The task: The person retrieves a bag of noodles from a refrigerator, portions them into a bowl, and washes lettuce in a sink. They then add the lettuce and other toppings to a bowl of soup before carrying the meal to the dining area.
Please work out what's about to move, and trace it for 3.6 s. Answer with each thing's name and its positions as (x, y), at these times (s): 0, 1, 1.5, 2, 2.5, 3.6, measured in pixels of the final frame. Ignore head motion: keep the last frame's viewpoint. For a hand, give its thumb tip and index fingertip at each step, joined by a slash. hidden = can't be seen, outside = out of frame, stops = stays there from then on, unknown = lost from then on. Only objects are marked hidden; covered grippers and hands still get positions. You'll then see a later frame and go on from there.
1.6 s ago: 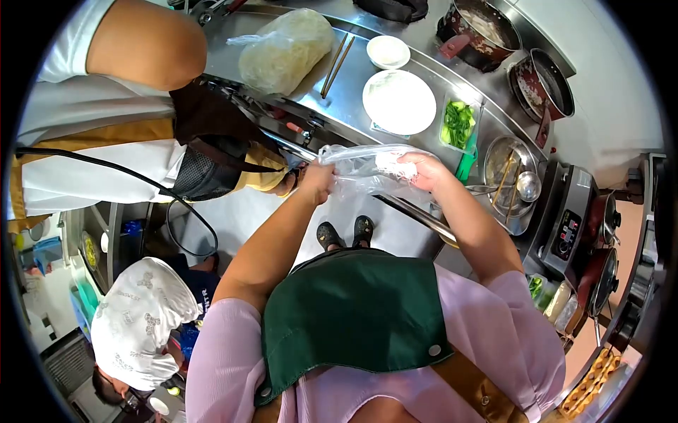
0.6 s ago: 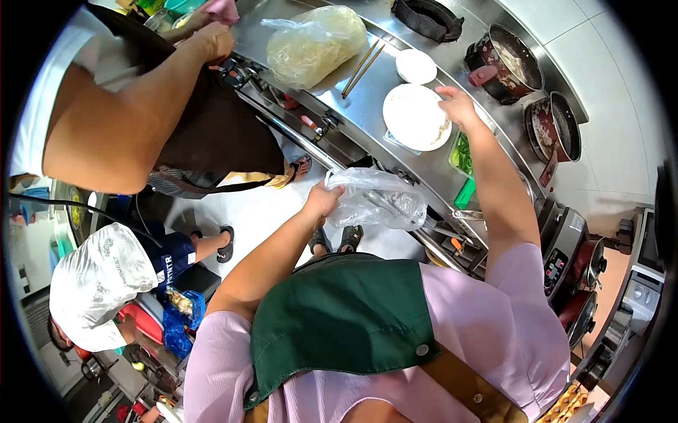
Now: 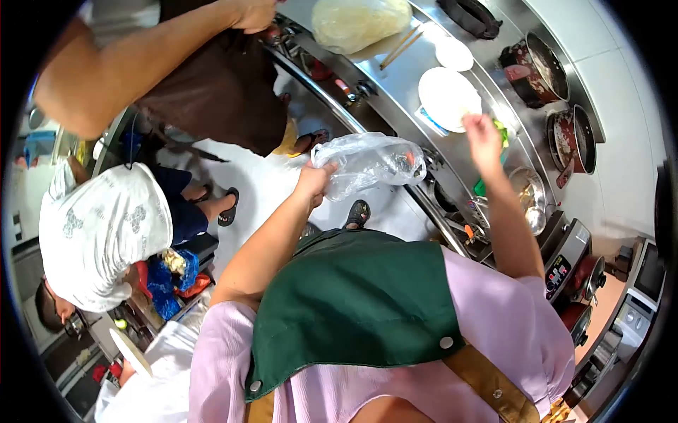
clear plastic bag: (369, 164) (207, 320) (205, 276) (205, 237) (171, 272) (193, 350)
steel refrigerator door: hidden outside outside outside outside (242, 414)
left hand: (335, 166)/(331, 159) (209, 308)/(209, 303) (284, 374)/(289, 375) (342, 359)/(346, 364) (325, 374)/(328, 379) (290, 359)/(289, 359)
right hand: (466, 123)/(466, 121) (216, 331)/(200, 334) (198, 272)/(197, 268) (197, 241)/(194, 233) (166, 271)/(168, 262) (221, 369)/(217, 366)

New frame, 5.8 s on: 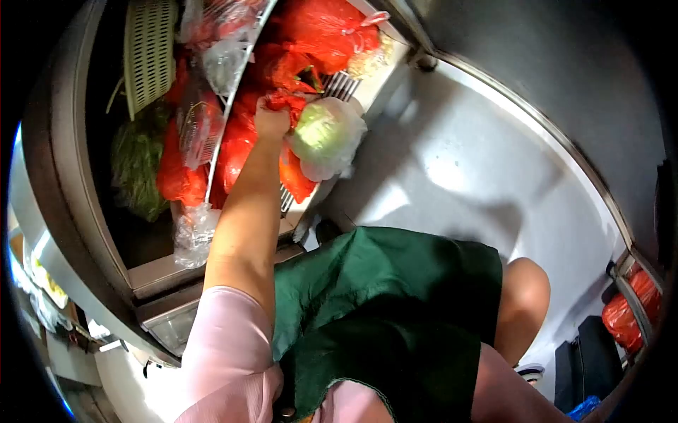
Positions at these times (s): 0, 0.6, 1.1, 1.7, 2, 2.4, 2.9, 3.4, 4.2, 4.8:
steel refrigerator door: (572, 90) (501, 7) (540, 47) (574, 97) (569, 82) (541, 42) stops
red plastic bag of produce: (242, 143) (246, 136) (254, 137) (252, 136) (251, 136) (275, 125) (255, 138) (257, 141) (260, 147) hidden
cabbage in clear bag: (325, 135) (325, 135) (332, 131) (327, 138) (327, 138) (320, 138) (322, 131) (322, 119) hidden hidden
knotted red plastic bag: (326, 30) (326, 30) (326, 30) (326, 30) (326, 30) (326, 30) (326, 30) (321, 21) (277, 39) hidden
left hand: (286, 105)/(271, 97) (310, 143)/(271, 111) (330, 155)/(289, 118) (316, 161)/(275, 131) (309, 147)/(269, 123) (277, 108)/(244, 93) (323, 162)/(314, 124) (307, 144)/(313, 114) (320, 137)/(311, 107) unknown

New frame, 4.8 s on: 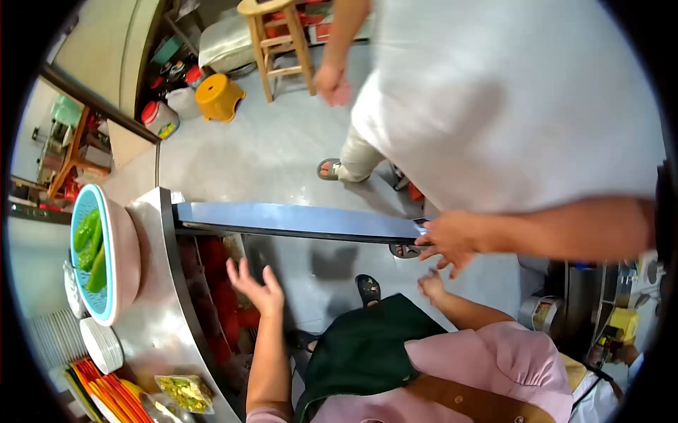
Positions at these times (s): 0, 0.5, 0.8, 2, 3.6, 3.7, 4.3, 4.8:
steel refrigerator door: (302, 222) (306, 282) (266, 319) hidden (279, 233) stops
red plastic lettuce bag: (422, 177) (422, 177) (422, 177) hidden (450, 189) (451, 186) (425, 204) (413, 197)
head of green lettuce: hidden hidden hidden hidden hidden hidden (401, 219) (434, 199)
left hand: (268, 268)/(248, 259) (342, 283)/(323, 278) (298, 357)/(286, 345) (427, 187)/(431, 182) (438, 213)/(440, 211) (439, 214)/(442, 211) (401, 208)/(410, 211) (418, 183)/(424, 186)
right hand: (417, 278)/(422, 265) (429, 315)/(420, 300) (453, 311)/(450, 303) (505, 215)/(504, 217) (427, 205)/(426, 205) (423, 207)/(423, 208) (401, 219)/(401, 219) (442, 200)/(437, 200)

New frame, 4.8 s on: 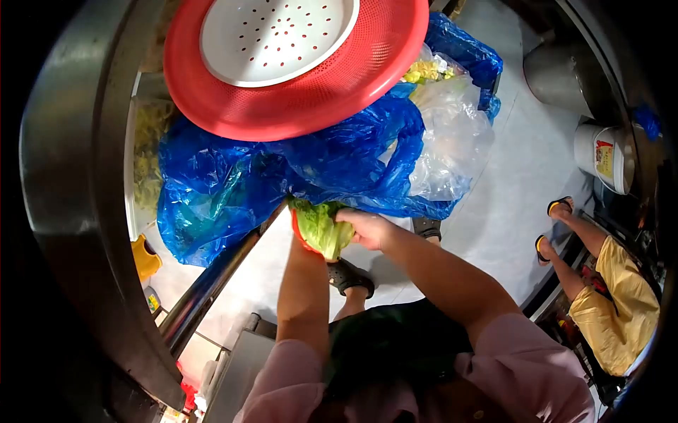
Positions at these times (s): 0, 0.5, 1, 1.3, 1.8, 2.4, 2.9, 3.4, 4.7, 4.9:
red plastic lettuce bag: (301, 231) (308, 210) hidden hidden hidden hidden hidden hidden hidden hidden
head of green lettuce: (322, 227) (363, 258) (505, 272) hidden hidden hidden hidden hidden hidden (636, 94)
left hand: (292, 190)/(306, 179) (280, 199)/(280, 187) unknown
right hand: (334, 214)/(328, 215) (392, 283)/(378, 278) (571, 356)/(554, 351) unknown

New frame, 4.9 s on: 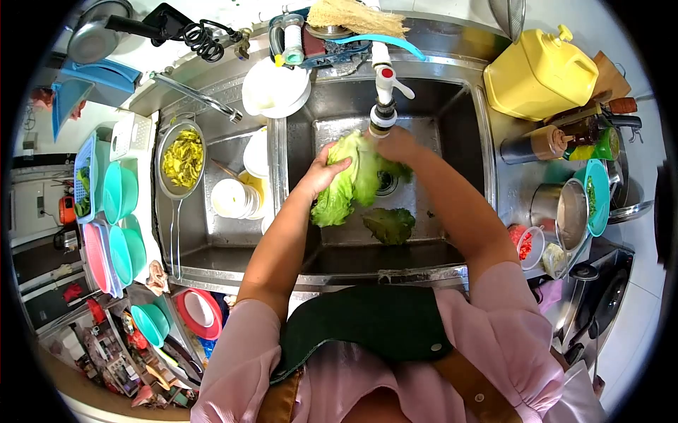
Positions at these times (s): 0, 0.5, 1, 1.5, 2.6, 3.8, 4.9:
head of green lettuce: (343, 182) (346, 220) stops
bunch of light green lettuce leaves: hidden (357, 159) (361, 169) (363, 175) hidden (482, 362) (515, 407)
left hand: (351, 162)/(341, 145) (358, 166)/(356, 162) (365, 165)/(364, 156) (371, 162)/(372, 156) (350, 208)/(342, 201) (352, 230)/(357, 235) (435, 282)/(431, 268)
right hand: (370, 143)/(374, 133) (365, 146)/(361, 136) (364, 135)/(367, 128) (369, 151)/(369, 139) (396, 202)/(398, 197) (480, 365)/(486, 359) (510, 407)/(519, 404)

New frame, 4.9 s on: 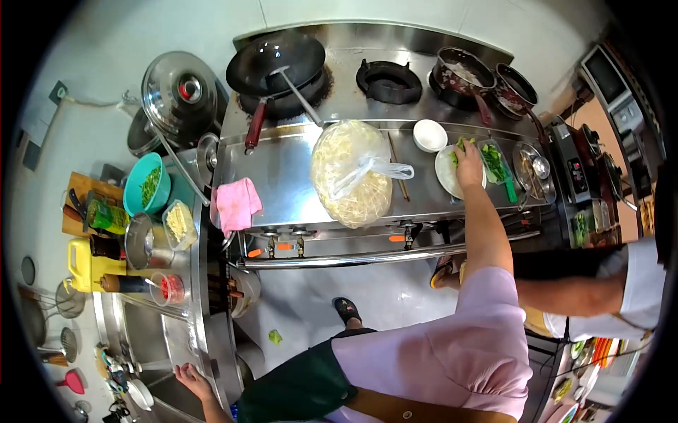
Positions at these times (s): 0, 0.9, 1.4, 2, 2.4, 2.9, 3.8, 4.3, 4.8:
head of green lettuce: (211, 380) (211, 380) (211, 380) (211, 380) (211, 380) (211, 380) (206, 379) (159, 395) (158, 386)
large outer lettuce leaf: (214, 356) (214, 356) (214, 356) (214, 356) (214, 356) (214, 356) (211, 341) (160, 376) hidden
bunch of light green lettuce leaves: (460, 153) (437, 172) hidden hidden hidden hidden hidden hidden hidden
small lettuce scrap: (275, 336) (275, 336) (275, 336) (275, 336) (281, 334) outside hidden hidden hidden
left hand: (188, 367)/(184, 365) (232, 416)/(224, 414) outside outside outside outside (214, 373)/(204, 375) (161, 392)/(158, 390) (155, 382)/(161, 377)
right hand: (460, 164)/(454, 147) (441, 192)/(444, 183) (298, 368)/(291, 369) (277, 349)/(279, 344) (290, 341)/(286, 341) outside (220, 361)/(220, 358) (153, 369)/(155, 372) (145, 376)/(152, 379)

